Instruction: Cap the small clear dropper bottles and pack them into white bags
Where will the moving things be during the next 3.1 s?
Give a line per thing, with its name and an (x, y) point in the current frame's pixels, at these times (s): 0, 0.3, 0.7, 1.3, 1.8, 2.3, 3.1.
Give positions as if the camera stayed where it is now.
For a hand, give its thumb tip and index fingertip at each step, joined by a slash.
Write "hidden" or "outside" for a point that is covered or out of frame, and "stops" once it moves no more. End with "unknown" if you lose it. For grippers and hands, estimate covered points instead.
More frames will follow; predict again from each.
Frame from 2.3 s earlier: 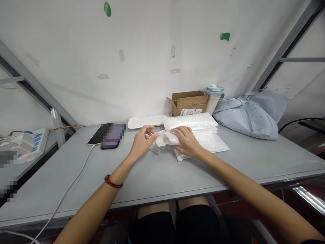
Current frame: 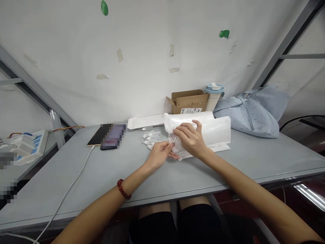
white bubble mailer bag: (147, 121) (147, 121) (147, 121) (147, 120) (142, 113) (169, 116) (180, 130)
left hand: (177, 143)/(175, 151) (177, 147)/(178, 150) (136, 131)/(141, 129) (133, 135)/(139, 127) (128, 125)/(131, 120) (154, 136)/(158, 134) (161, 138)/(162, 139)
right hand: (179, 131)/(174, 133) (176, 133)/(174, 132) (177, 134)/(177, 133) (177, 134)/(178, 134) (177, 134)/(178, 134) (177, 135)/(171, 126) (183, 138)/(175, 134)

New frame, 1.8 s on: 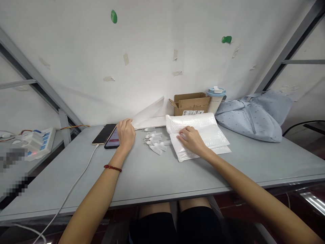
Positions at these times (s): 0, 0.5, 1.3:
white bubble mailer bag: (145, 114) (171, 117) (182, 131)
left hand: (132, 125)/(134, 120) (157, 136)/(161, 134) (163, 138)/(164, 139)
right hand: (179, 136)/(179, 135) (179, 136)/(173, 127) (184, 139)/(176, 135)

